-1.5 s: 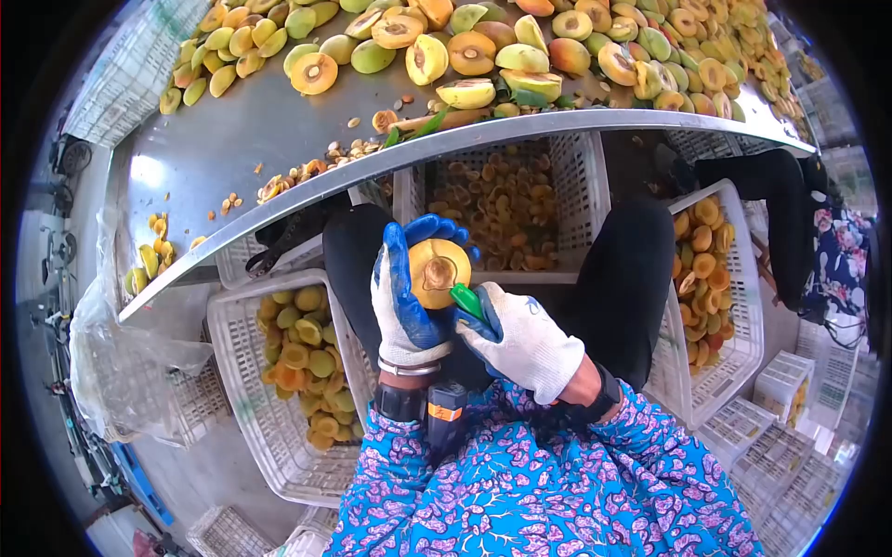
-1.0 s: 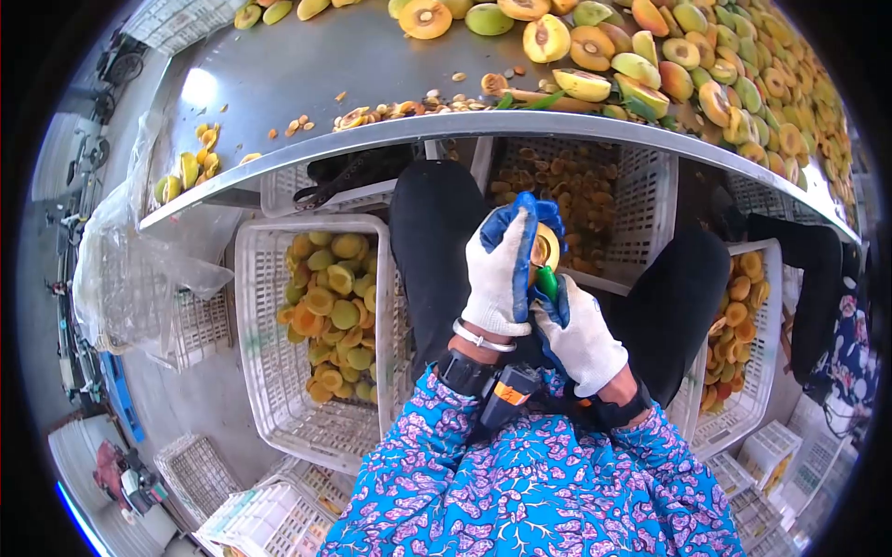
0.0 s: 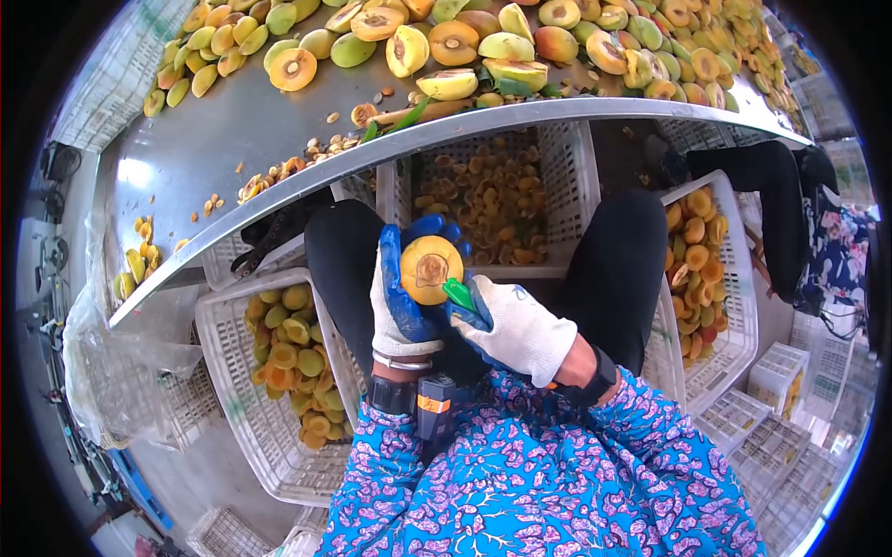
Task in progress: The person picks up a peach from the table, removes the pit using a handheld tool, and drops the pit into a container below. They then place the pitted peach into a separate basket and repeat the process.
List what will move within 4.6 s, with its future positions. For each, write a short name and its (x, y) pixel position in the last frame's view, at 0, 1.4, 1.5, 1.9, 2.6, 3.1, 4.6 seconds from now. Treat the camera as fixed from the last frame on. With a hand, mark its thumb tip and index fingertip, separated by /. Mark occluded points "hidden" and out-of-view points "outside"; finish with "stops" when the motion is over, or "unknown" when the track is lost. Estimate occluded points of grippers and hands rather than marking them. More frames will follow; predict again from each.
green-handled pitting tool: (456, 291) (466, 300) (461, 305) (474, 322) (477, 312) (517, 230) (458, 264)
yellow peach half: (431, 269) (446, 279) (444, 283) (454, 301) (466, 293) (450, 234) hidden
orange peach half: (293, 68) (293, 68) (293, 68) (293, 68) (293, 68) (293, 68) (421, 239)
left hand: (382, 238)/(430, 223) (430, 238)/(459, 238) (424, 246)/(448, 244) (459, 253)/(484, 270) (467, 245)/(491, 268) (416, 191)/(457, 191) (367, 198)/(424, 184)
right hand: (453, 317)/(465, 297) (457, 323)/(464, 347) (453, 324)/(460, 351) (477, 339)/(474, 368) (487, 321)/(481, 359) (510, 252)/(514, 261) (459, 298)/(477, 273)

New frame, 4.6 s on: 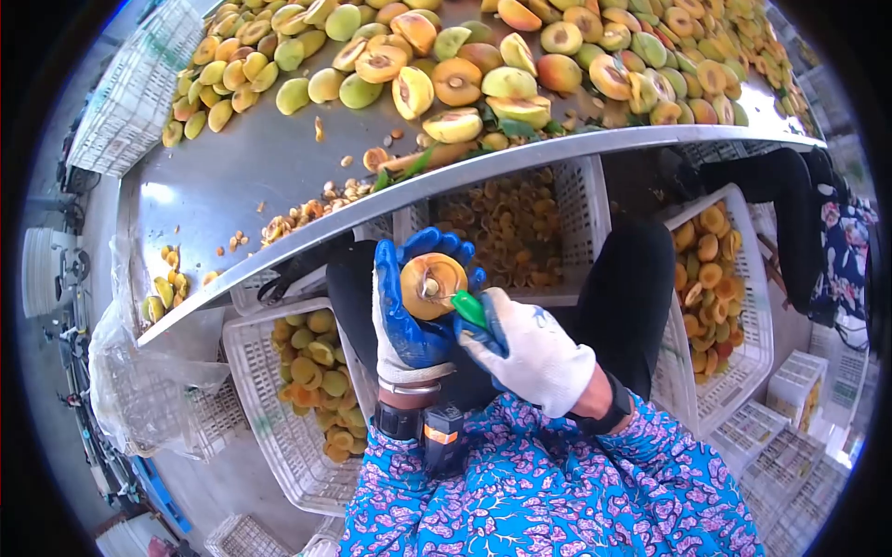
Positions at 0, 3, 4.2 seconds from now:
green-handled pitting tool: (467, 306) hidden (524, 284)
yellow-green peach half: (453, 125) hidden (466, 111)
left hand: (380, 252)/(432, 236) (566, 239)/(577, 260) (493, 115)/(452, 86)
right hand: (468, 338)/(485, 314) (561, 366)/(552, 364) (521, 297)/(528, 301)

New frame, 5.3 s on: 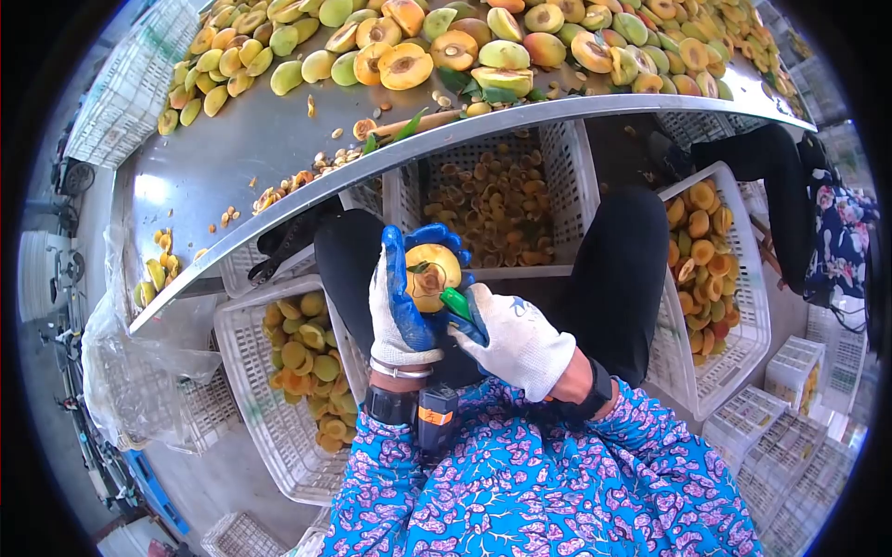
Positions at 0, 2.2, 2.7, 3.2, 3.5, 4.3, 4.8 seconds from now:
green-handled pitting tool: (454, 301) hidden hidden (540, 230) stops
yellow-green peach half: (431, 276) hidden hidden (471, 230) (388, 242) hidden hidden
large yellow-green peach half: (502, 81) (502, 81) (502, 81) (502, 81) (502, 81) (525, 66) (417, 204)
green-skinned peach half: (505, 56) (505, 56) (505, 56) (505, 56) (505, 56) (527, 47) hidden
green peach leaf: (499, 95) (499, 95) (499, 95) (499, 95) (499, 95) (467, 127) (440, 156)

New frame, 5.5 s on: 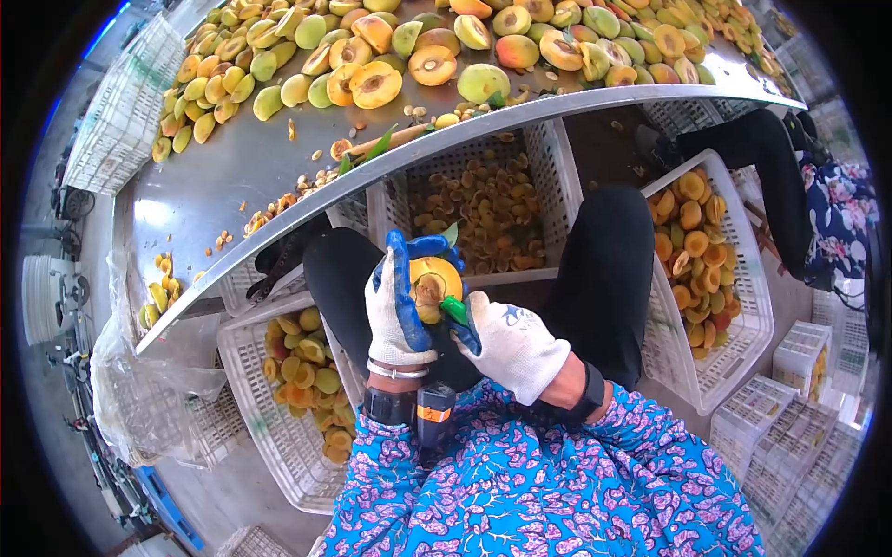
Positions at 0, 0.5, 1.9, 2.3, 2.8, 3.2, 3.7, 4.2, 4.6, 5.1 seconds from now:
green-handled pitting tool: (453, 308) (441, 297) (474, 245) (458, 287) (450, 293) (440, 285) (449, 290) stops
green peach leaf: (450, 234) (433, 236) (448, 247) (451, 245) (449, 245) (442, 250) (450, 247) stops
left hand: (391, 241)/(438, 246) (384, 242)/(420, 238) (386, 242)/(420, 232) (394, 247)/(414, 227) (399, 247)/(416, 227) (396, 242)/(418, 232) (395, 237)/(432, 235) stops
right hand: (456, 334)/(475, 316) (442, 319)/(454, 310) (459, 269)/(478, 264) (448, 310)/(469, 305) (438, 314)/(455, 307) (431, 308)/(435, 302) (453, 307)/(466, 293) (443, 309)/(457, 298) (433, 308)/(444, 300) (444, 310)/(456, 301)

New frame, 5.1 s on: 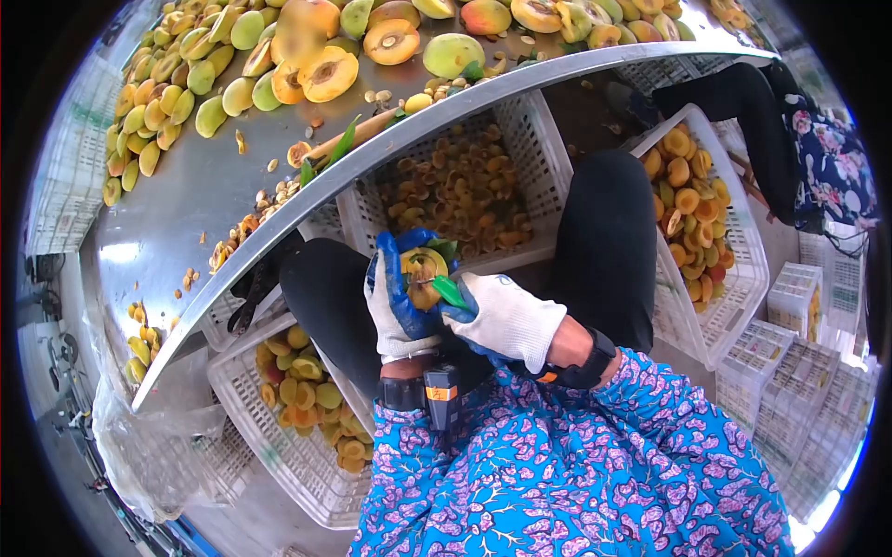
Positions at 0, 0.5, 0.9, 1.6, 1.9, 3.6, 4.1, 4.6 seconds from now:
green-handled pitting tool: (447, 290) (456, 286) (455, 301) (458, 311) (452, 303) hidden hidden hidden
green-skinned peach half: (422, 276) (425, 277) (432, 287) (442, 292) (438, 287) hidden hidden hidden
green peach leaf: (443, 249) (449, 253) (454, 266) (463, 269) (457, 263) hidden hidden hidden
left hand: (383, 244)/(419, 237) (385, 246)/(423, 240) (392, 249)/(431, 250) (408, 253)/(441, 257) (411, 252)/(437, 251) unknown
right hand: (446, 318)/(456, 304) (449, 323)/(461, 316) (451, 334)/(457, 346) (455, 335)/(463, 321) (454, 326)/(464, 314) unknown

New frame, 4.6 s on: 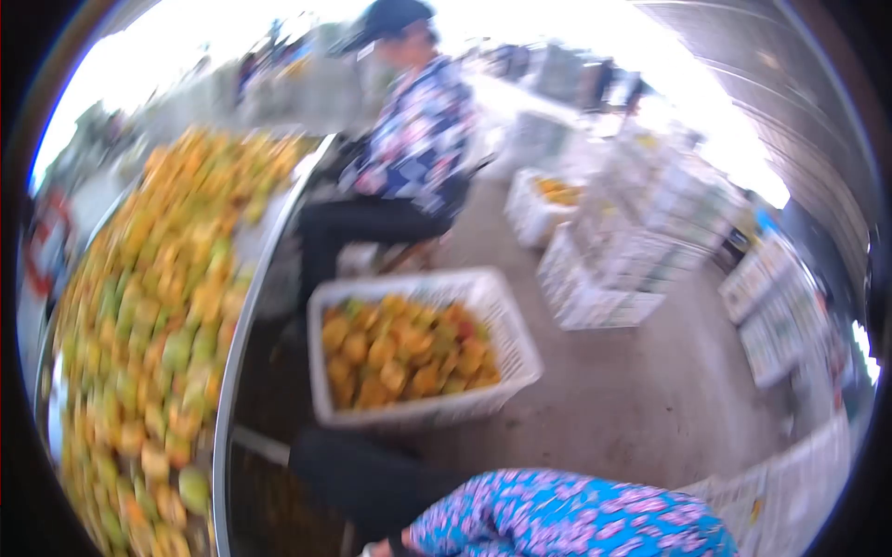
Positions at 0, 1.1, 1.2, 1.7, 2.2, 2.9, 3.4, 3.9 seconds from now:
green-handled pitting tool: hidden outside outside (299, 554) (292, 524) (306, 546) hidden hidden
left hand: outside/(314, 555) outside outside outside outside outside outside unknown
right hand: outside outside outside outside (312, 539)/(308, 524) (309, 546)/(312, 538) outside/(295, 553) outside

